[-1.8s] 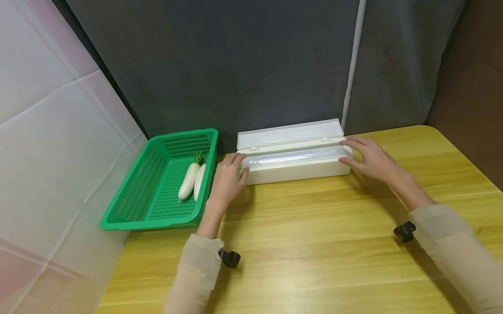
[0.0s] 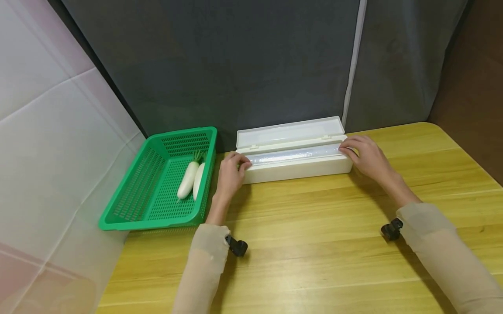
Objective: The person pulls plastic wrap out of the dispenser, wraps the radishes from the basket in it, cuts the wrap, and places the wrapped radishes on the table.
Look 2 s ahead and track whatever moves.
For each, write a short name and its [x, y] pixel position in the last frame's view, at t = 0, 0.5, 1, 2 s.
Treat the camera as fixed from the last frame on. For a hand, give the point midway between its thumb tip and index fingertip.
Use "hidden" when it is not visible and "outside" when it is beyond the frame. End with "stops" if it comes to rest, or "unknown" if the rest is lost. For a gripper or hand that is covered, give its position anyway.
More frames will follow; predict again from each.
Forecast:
left hand: [239, 163] [238, 161] [240, 162] [238, 152]
right hand: [328, 150] [329, 148] [329, 147] [326, 140]

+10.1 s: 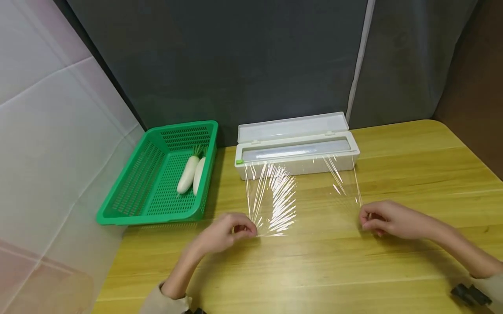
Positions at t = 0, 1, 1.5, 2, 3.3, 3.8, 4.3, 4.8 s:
left hand: [244, 234] [248, 238] [247, 232] [246, 229] [218, 179] [197, 164] [187, 156] [179, 155]
right hand: [352, 226] [345, 230] [341, 224] [340, 221] stops

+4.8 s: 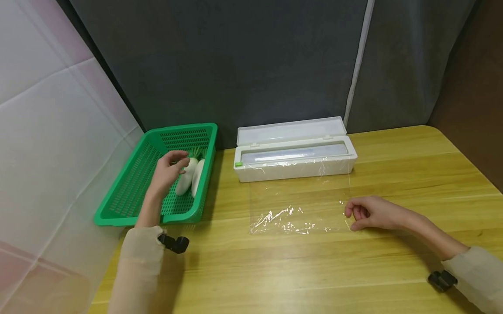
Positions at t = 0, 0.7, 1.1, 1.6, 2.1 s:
white radish with green stalks: [187, 175] [187, 175] [188, 174] [185, 174] [182, 161]
left hand: [178, 156] [174, 167] [178, 178] [175, 181] [171, 167]

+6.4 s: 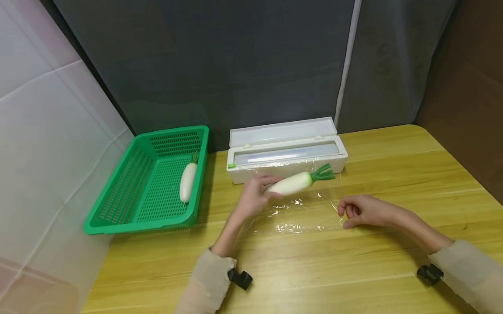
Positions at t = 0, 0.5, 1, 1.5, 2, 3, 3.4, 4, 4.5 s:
white radish with green stalks: [292, 184] [292, 191] stops
left hand: [271, 188] [272, 192] [273, 197] [267, 196] [260, 193] [245, 216] [243, 225] [239, 227] [236, 225]

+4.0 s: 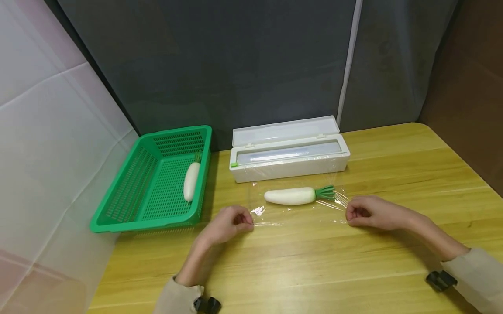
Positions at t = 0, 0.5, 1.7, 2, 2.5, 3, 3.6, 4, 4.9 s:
clear plastic wrap sheet: [299, 201] [299, 199] [297, 192] [297, 188] stops
left hand: [241, 226] [239, 223] [238, 202] [238, 197] [238, 191] [238, 184] [239, 181] [239, 181] [243, 191]
right hand: [337, 221] [339, 218] [340, 194] [339, 188] [337, 181] [336, 176] [332, 174] [331, 174] [329, 184]

